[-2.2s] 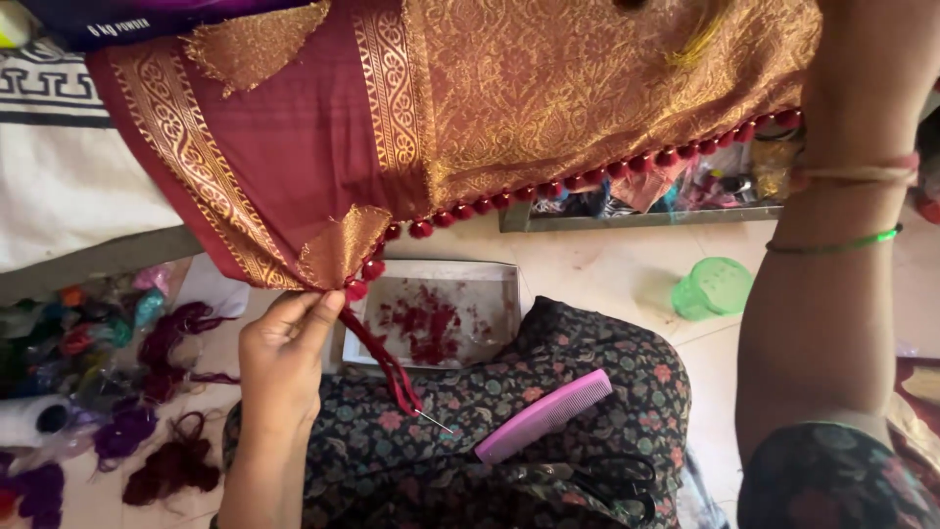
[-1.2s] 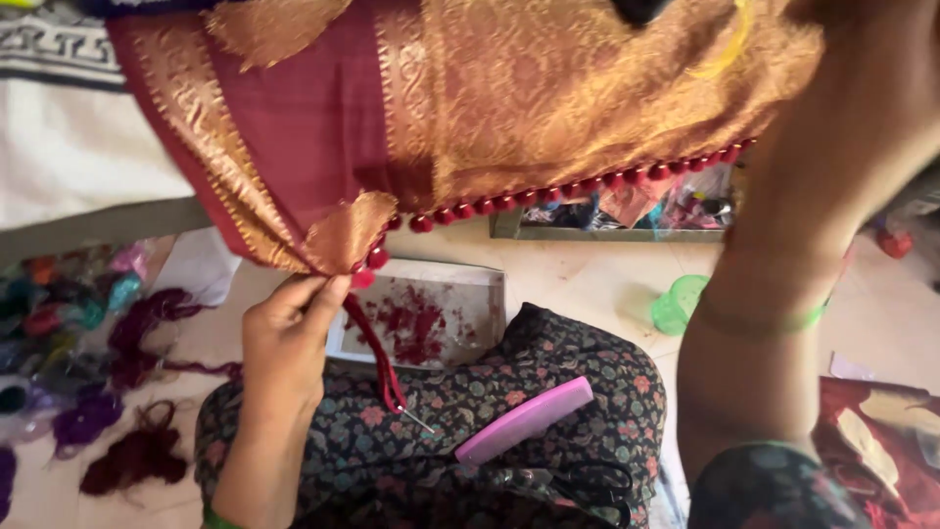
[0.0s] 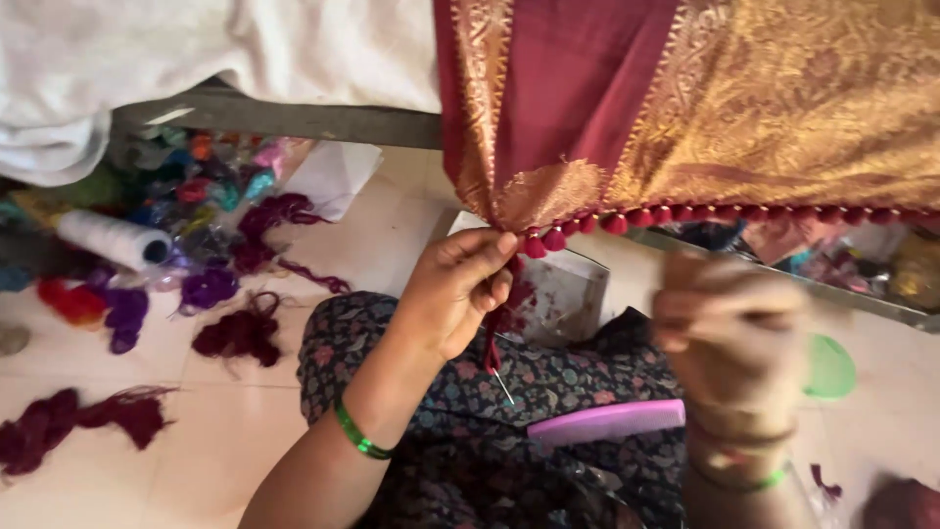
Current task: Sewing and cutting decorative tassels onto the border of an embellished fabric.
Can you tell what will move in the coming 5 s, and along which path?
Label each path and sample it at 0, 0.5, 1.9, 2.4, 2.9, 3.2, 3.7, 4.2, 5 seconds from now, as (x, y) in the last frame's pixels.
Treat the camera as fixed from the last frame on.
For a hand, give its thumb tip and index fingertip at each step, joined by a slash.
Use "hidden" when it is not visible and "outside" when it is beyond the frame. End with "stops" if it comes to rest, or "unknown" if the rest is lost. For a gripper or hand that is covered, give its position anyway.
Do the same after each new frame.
maroon and gold saree: (661, 118) (658, 121) (690, 117) (654, 111) (682, 116) (672, 116) (682, 124) (666, 134) (665, 123)
maroon thread bundle with needle: (492, 338) (488, 340) (469, 339) (462, 341) (455, 344) (452, 339) (453, 337) (453, 336) (462, 358)
thin gold thread: (525, 304) (476, 284) hidden hidden (521, 270) (519, 271) (518, 270) (517, 269) (510, 260)
left hand: (503, 241)/(512, 249) (499, 244)/(509, 250) (503, 266)/(515, 266) (484, 260)/(483, 235) (502, 262)/(512, 260) (497, 259)/(502, 255) (492, 266)/(487, 253) (494, 270)/(498, 268) (492, 263)/(487, 252)
right hand: (710, 327)/(695, 326) (522, 342)/(509, 274) (487, 248)/(458, 233) (501, 224)/(494, 224) (537, 281)/(542, 265) (564, 294)/(543, 279) (494, 226)/(484, 218) (548, 288)/(537, 275) (497, 245)/(483, 228)

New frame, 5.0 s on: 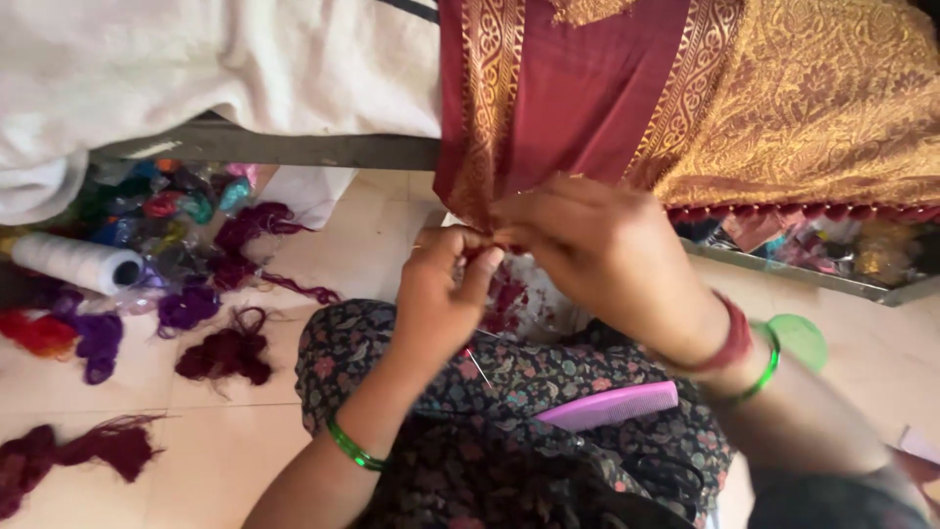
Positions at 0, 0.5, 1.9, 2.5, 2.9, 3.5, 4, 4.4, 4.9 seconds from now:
maroon and gold saree: (668, 110) (663, 106) (647, 121) (657, 118) (653, 120) (663, 120) (671, 116) stops
maroon thread bundle with needle: (468, 354) (488, 327) (502, 334) (490, 321) (497, 317) (509, 311) (521, 305) stops
thin gold thread: (515, 253) (510, 247) (520, 256) hidden hidden hidden (535, 266) (526, 253) (516, 254)
left hand: (495, 256)/(489, 245) (505, 249)/(499, 240) (517, 264)/(508, 260) (509, 264)/(505, 258) (495, 261)/(494, 258) (512, 277)/(517, 272) (512, 257)/(529, 239) (480, 265)/(501, 244) (494, 235)/(485, 238)
right hand: (510, 240)/(497, 224) (529, 248)/(523, 245) (525, 241)/(535, 241) (538, 245)/(531, 225) (530, 266)/(509, 237) (551, 225)/(535, 211) (547, 268)/(547, 257) (549, 266)/(550, 251) (560, 275)/(532, 254)

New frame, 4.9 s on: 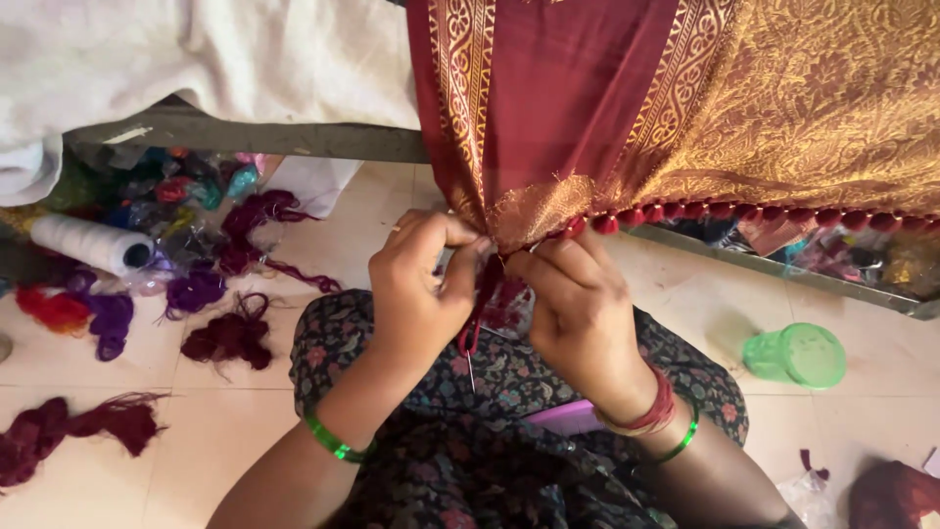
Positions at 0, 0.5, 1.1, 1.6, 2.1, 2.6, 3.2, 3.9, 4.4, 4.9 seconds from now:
maroon and gold saree: (654, 110) (650, 111) (640, 111) (646, 115) (673, 110) (685, 106) (637, 128) (669, 178) (654, 210) (657, 180)
maroon thread bundle with needle: (477, 309) (466, 335) (459, 312) (471, 320) (483, 329) (519, 291) (478, 333) (492, 338) (484, 346) (474, 344)
black-handled scissors: hidden hidden hidden hidden hidden hidden hidden (603, 480) (642, 415) (610, 356)
thin gold thread: (499, 256) (515, 259) (481, 236) (503, 248) (526, 260) (548, 256) (504, 255) (486, 234) (496, 236) (493, 243)
left hand: (479, 236)/(468, 240) (496, 251)/(497, 248) (471, 251)/(474, 249) (492, 263)/(483, 257) (511, 269)/(503, 264) (505, 249)/(496, 249) (498, 283)/(498, 277) (482, 250)/(480, 250) stops
right hand: (545, 278)/(514, 256) (542, 281)/(525, 261) (501, 248)/(497, 217) (521, 258)/(509, 238) (584, 255)/(591, 238) (583, 267)/(585, 268) (525, 313)/(519, 305) outside/(660, 502) (655, 483)/(651, 469) (618, 411)/(634, 402)

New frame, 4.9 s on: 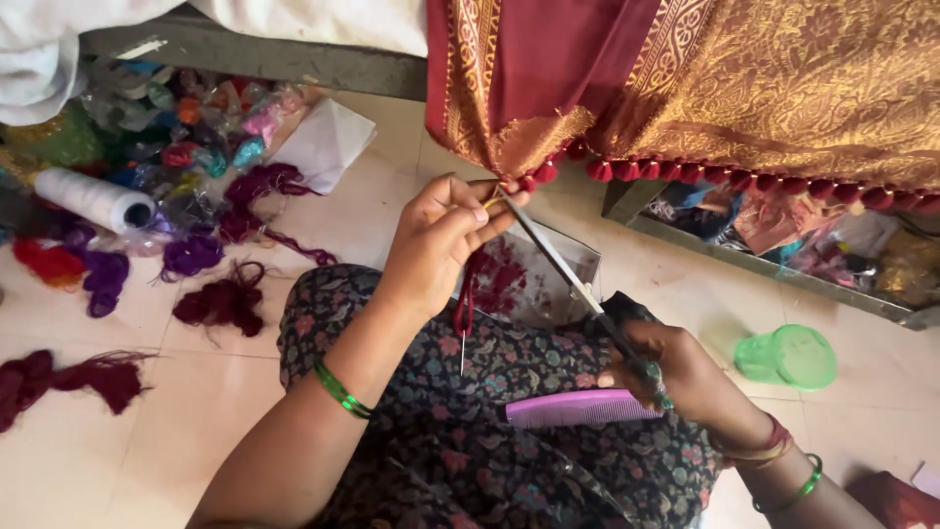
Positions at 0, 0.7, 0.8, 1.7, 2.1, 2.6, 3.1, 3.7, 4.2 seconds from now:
maroon and gold saree: (646, 88) (633, 72) (631, 70) (571, 139) (571, 139) (626, 126) (622, 98) (612, 103) (613, 97)
maroon thread bundle with needle: (467, 294) (462, 277) (461, 276) (463, 281) (453, 278) (482, 277) (450, 261) (475, 261) (450, 264)
black-handled scissors: (599, 316) (631, 267) (615, 252) (600, 336) (540, 429) stops
left hand: (477, 207)/(472, 204) (495, 193)/(507, 192) (493, 198)/(504, 197) (472, 207)/(481, 210) (467, 209)/(476, 209) (454, 174)/(460, 144) (453, 201)/(458, 184) (456, 219)/(460, 204) (459, 206)/(472, 189)
right hand: (606, 382)/(623, 376) (648, 350)/(686, 310) (636, 336)/(674, 295) (644, 394)/(651, 359) (508, 389)/(481, 375) (498, 292)/(483, 279) (487, 222)/(484, 203) (494, 237)/(500, 208) (477, 225)/(490, 209)

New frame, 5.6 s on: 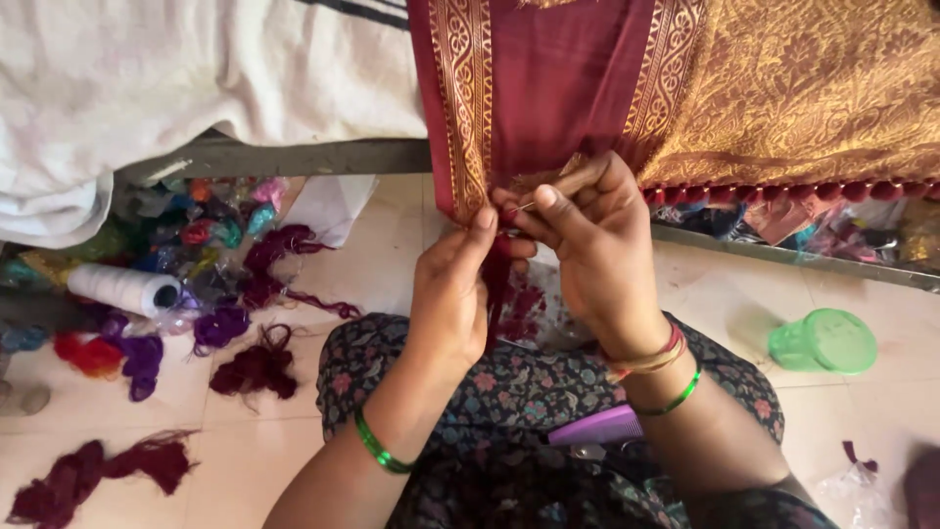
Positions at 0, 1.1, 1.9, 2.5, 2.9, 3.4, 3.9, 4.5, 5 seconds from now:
maroon and gold saree: (646, 96) (628, 95) (631, 85) (579, 209) (600, 161) (630, 102) (637, 92) (668, 80) (688, 69)
maroon thread bundle with needle: (496, 287) hidden (466, 239) (478, 261) (463, 272) (478, 226) (472, 243) (489, 281) (514, 283)
pink plastic comb: (602, 428) (602, 428) (602, 428) (602, 428) (586, 368) (589, 251) (573, 260) (495, 417) (495, 417)
left hand: (486, 215)/(511, 215) (456, 234)/(467, 212) (458, 223)/(465, 218) (480, 213)/(479, 196) (486, 200)/(502, 206) (485, 205)/(496, 216) (479, 202)/(484, 215) (490, 264)/(509, 281) (496, 249)/(508, 254)

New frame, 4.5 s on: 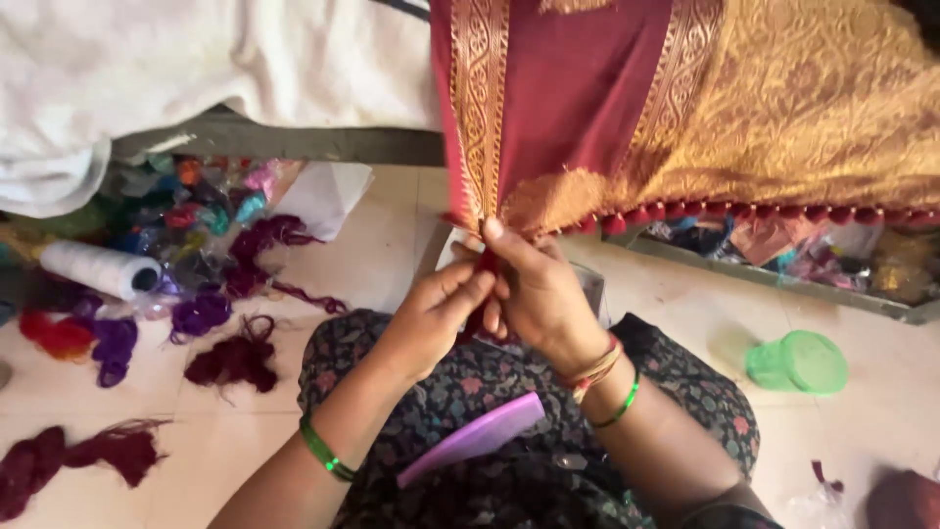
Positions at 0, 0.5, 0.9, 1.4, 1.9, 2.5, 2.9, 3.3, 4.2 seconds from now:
maroon and gold saree: (668, 110) (675, 108) (657, 106) (640, 106) (638, 109) (645, 139) (651, 132) (643, 140) (659, 134)
maroon thread bundle with needle: (482, 287) (505, 290) (467, 300) (452, 260) (462, 273) (481, 304) (492, 319) (488, 292) (481, 304)
thin gold thread: hidden hidden hidden hidden hidden hidden hidden (521, 293) (517, 272)
left hand: (483, 270)/(500, 288) (490, 256)/(500, 262) (448, 250)/(454, 243) (444, 242)/(450, 230) (453, 246)/(458, 241) (467, 242)/(479, 246) (494, 253)/(505, 262) (479, 245)/(491, 253) (493, 271)/(497, 282)
right hand: (509, 228)/(489, 251) (505, 281)/(491, 291) (871, 212)/(850, 212) outside (882, 210)/(886, 221) (678, 337)/(647, 334) (523, 316)/(503, 268) (557, 343)/(539, 294) (550, 291)/(534, 278)

